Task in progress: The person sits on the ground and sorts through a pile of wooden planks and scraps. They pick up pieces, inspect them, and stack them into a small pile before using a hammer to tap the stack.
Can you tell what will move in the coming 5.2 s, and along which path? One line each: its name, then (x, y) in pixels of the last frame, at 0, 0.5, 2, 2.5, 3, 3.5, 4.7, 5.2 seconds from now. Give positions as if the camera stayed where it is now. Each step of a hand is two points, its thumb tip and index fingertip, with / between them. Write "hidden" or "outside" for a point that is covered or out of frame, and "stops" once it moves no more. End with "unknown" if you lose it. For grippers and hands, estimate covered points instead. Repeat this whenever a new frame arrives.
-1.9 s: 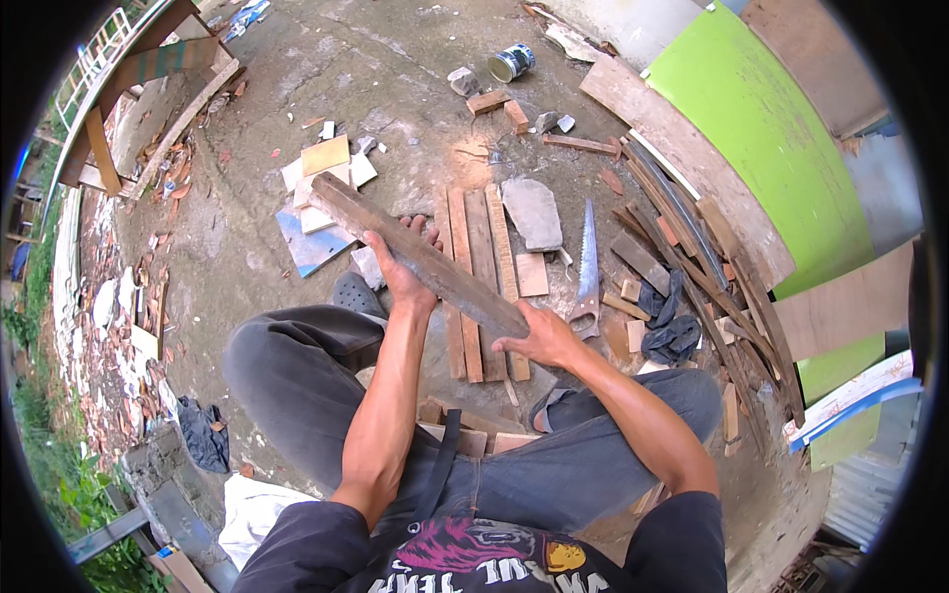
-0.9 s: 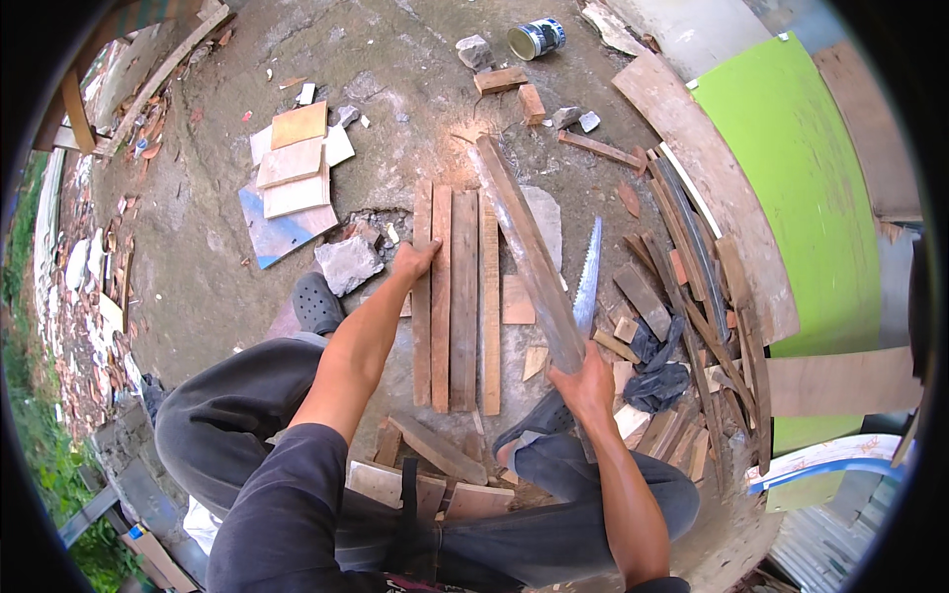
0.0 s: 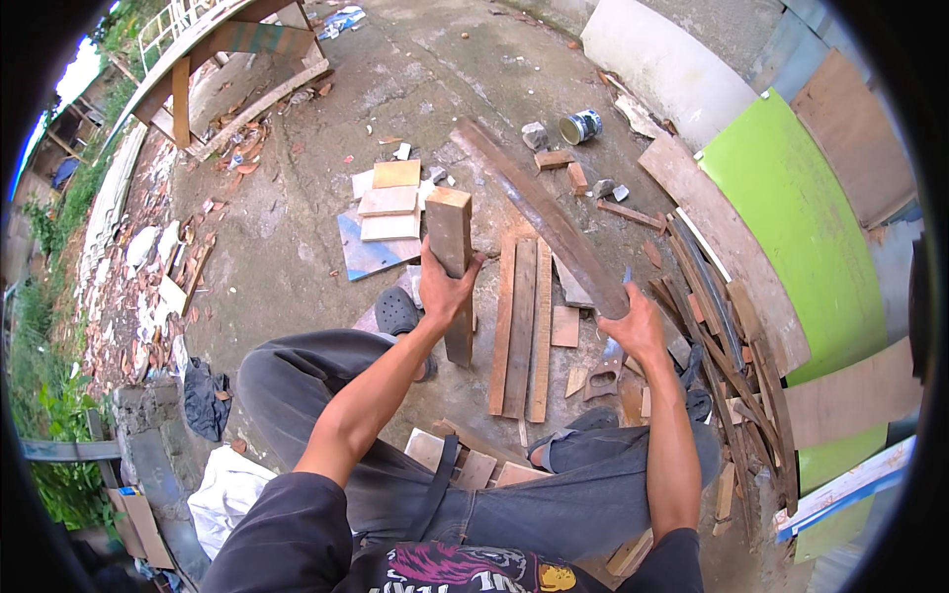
thick grey-brown wooden beam: (541, 216) (551, 256) (546, 306) (559, 322) (554, 318) (548, 306) (560, 335) (582, 342)
thin brown wooden batten: hidden (583, 271) (607, 270) (626, 257) (615, 210) (614, 217) (629, 230) (673, 293)
short reddish-brown wooden beam: (452, 277) (447, 309) (441, 318) (445, 319) (436, 320) (432, 320) (432, 316) (427, 305)
left hand: (484, 257)/(428, 233) (488, 296)/(442, 262) (369, 232)/(399, 224) (356, 234)/(386, 227) (360, 236)/(394, 228) (368, 241)/(396, 235) (352, 243)/(385, 230) (348, 217)/(376, 205)
right hand: (604, 320)/(623, 293) (654, 336)/(664, 311) (642, 321)/(667, 305) (641, 287)/(662, 273) (640, 240)/(657, 221) (644, 244)/(659, 226) (654, 259)/(669, 239) (682, 319)/(689, 302)

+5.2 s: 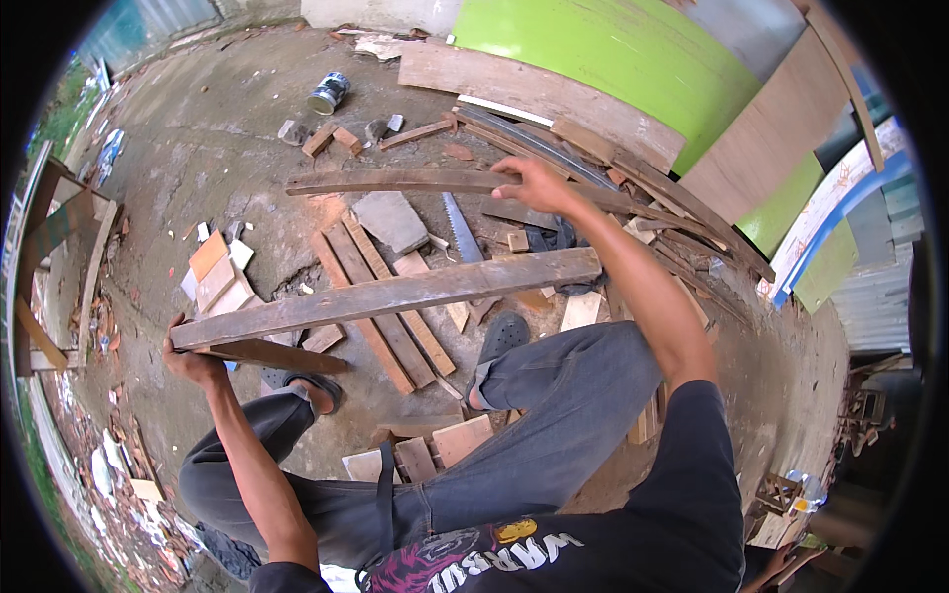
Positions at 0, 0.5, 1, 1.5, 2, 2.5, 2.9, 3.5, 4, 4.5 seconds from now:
thick grey-brown wooden beam: (389, 296) (353, 232) (361, 201) (353, 170) (324, 163) (323, 169) (348, 164) (367, 174) stops
thin brown wooden batten: (463, 181) (477, 284) (469, 288) stops
short reddish-brown wooden beam: (270, 356) (269, 342) (287, 319) (294, 290) (270, 314) (279, 299) (303, 276) (305, 288) stops
long brown plank with tapered end: hidden hidden (629, 208) (629, 208) (612, 210) (588, 227) (575, 204) (551, 217) (595, 90) (556, 222)
left hand: (170, 338)/(181, 311) (160, 315)/(169, 292) (179, 270)/(193, 257) (204, 221)/(209, 227) (162, 253)/(168, 257) (187, 226)/(187, 231) (241, 178)/(235, 189) (261, 216)/(257, 225) (256, 231)/(256, 232) (356, 204)/(371, 192)
right hand: (494, 196)/(496, 175) (488, 293)/(488, 275) (532, 277)/(538, 270) (577, 209)/(578, 195) (573, 211)/(577, 195) (576, 233)/(579, 217) (583, 212)/(586, 190) (529, 230)/(545, 209) (592, 94)/(601, 97) (445, 208)/(450, 182)

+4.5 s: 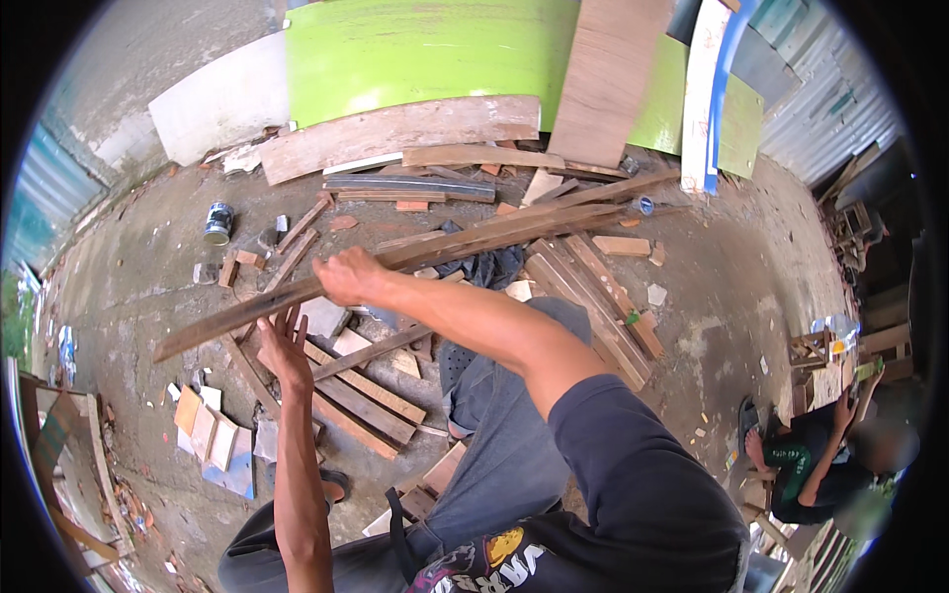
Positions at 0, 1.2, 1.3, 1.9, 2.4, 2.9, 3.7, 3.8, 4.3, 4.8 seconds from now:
long brown plank with tapered end: (423, 249) (448, 266) (445, 264) (341, 282) (261, 346) (258, 312) (276, 368) (284, 379) (249, 437) (273, 424)
dark weathered plank with nail holes: hidden hidden hidden (398, 296) (300, 382) (254, 418) (251, 440) (253, 444) (254, 451) (264, 447)
left hand: (257, 323)/(270, 304) (323, 388)/(333, 395) (331, 389)/(341, 396) (288, 362)/(299, 357) (208, 428)/(224, 392) (145, 462)/(156, 446) (160, 472)/(163, 460) (160, 481)/(165, 460) (156, 515)/(160, 463) (157, 495)/(168, 463)
right hand: (333, 287)/(327, 263) (456, 271)/(446, 253) (454, 269)/(449, 255) (356, 296)/(358, 271) (306, 355)/(295, 308) (304, 329)/(309, 268) (328, 378)/(326, 330) (330, 385)/(325, 338) (331, 390)/(327, 350) (335, 392)/(332, 361)

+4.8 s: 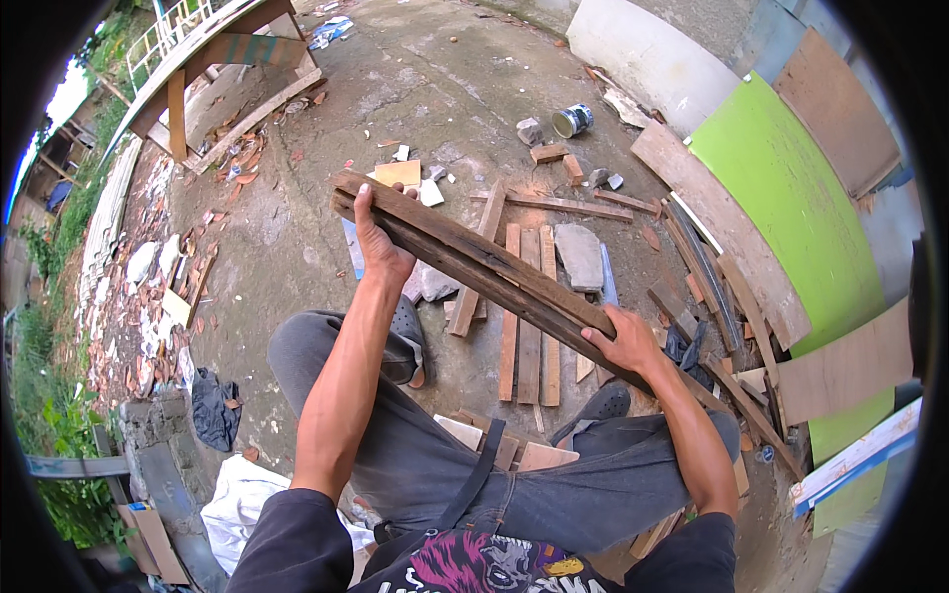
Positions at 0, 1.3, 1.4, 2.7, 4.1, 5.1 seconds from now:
long brown plank with tapered end: (571, 304) (566, 328) (568, 329) (630, 319) (611, 305) (576, 301)
dark weathered plank with nail holes: (501, 292) (501, 309) (503, 311) (561, 296) (546, 294) (509, 283)
left hand: (363, 188)/(396, 186) (366, 196)/(373, 207) (367, 197)/(373, 210) (329, 162)/(349, 158) (352, 204)/(386, 207) (382, 199)/(393, 195)
right hand: (586, 334)/(601, 314) (588, 378)/(603, 342) (592, 382)/(607, 347) (631, 340)/(643, 303) (618, 313)/(619, 296) (604, 345)/(615, 309)

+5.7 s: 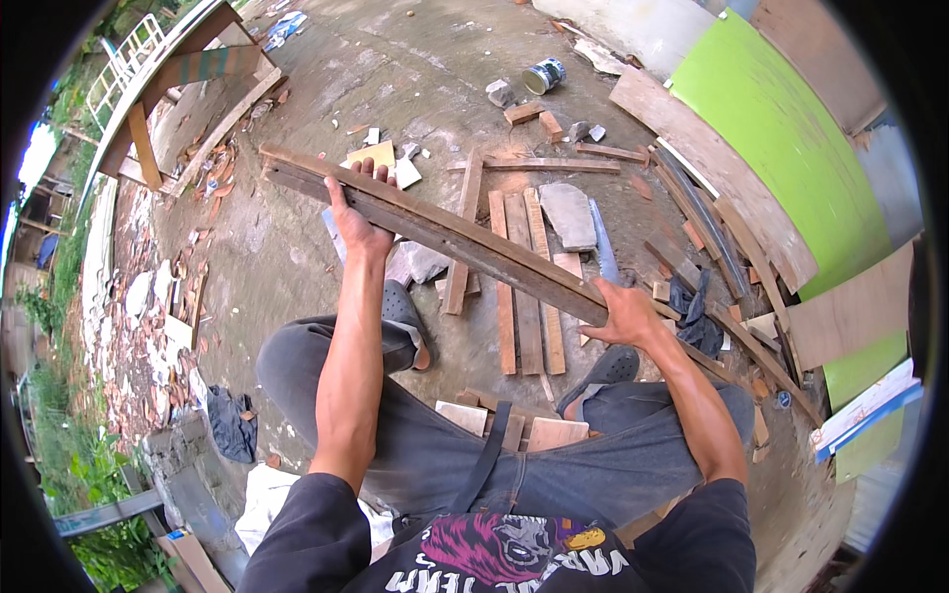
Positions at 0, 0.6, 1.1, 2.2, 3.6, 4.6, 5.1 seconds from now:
long brown plank with tapered end: (541, 267) (532, 269) (531, 280) (585, 254) (582, 243) (601, 284) (599, 259)
dark weathered plank with nail holes: (474, 254) (480, 270) (487, 277) (527, 254) (519, 242) (548, 275) (551, 248)
left hand: (324, 178)/(359, 163) (331, 180)/(368, 159) (339, 181)/(373, 168) (342, 162)/(345, 150) (365, 159)/(371, 142) (436, 195)/(438, 188) (448, 157)/(459, 159)
right hand: (585, 331)/(597, 281) (589, 295)/(602, 320) (579, 304)/(582, 317) (649, 316)/(666, 274) (666, 330)/(684, 275) (670, 353)/(679, 313) (658, 337)/(675, 302)

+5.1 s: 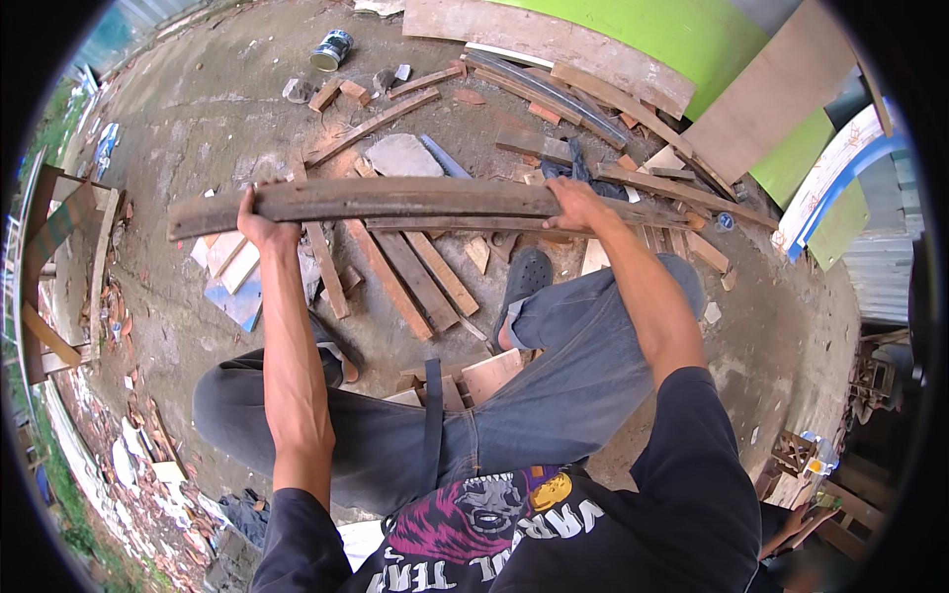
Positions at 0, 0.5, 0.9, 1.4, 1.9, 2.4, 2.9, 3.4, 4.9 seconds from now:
long brown plank with tapered end: (437, 190) (510, 175) (528, 194) (543, 202) (559, 204) (544, 168) (513, 199) (474, 208) (413, 126)
dark weathered plank with nail holes: (385, 208) (457, 190) (488, 207) (504, 215) (518, 217) (481, 184) (443, 222) (411, 227) (357, 141)
left hand: (250, 189)/(261, 183) (332, 178)/(342, 176) (421, 192)/(425, 196) (441, 197)/(444, 204) (430, 198)/(429, 204) (308, 178)/(316, 171) (257, 218)/(272, 202) (286, 214)/(300, 205) (343, 253)/(317, 267)
right hand: (549, 226)/(548, 185) (600, 203)/(592, 165) (634, 222)/(629, 188) (637, 234)/(635, 200) (630, 233)/(629, 204) (583, 199)/(580, 160) (580, 239)/(575, 193) (543, 248)/(543, 195) (454, 163)/(454, 119)

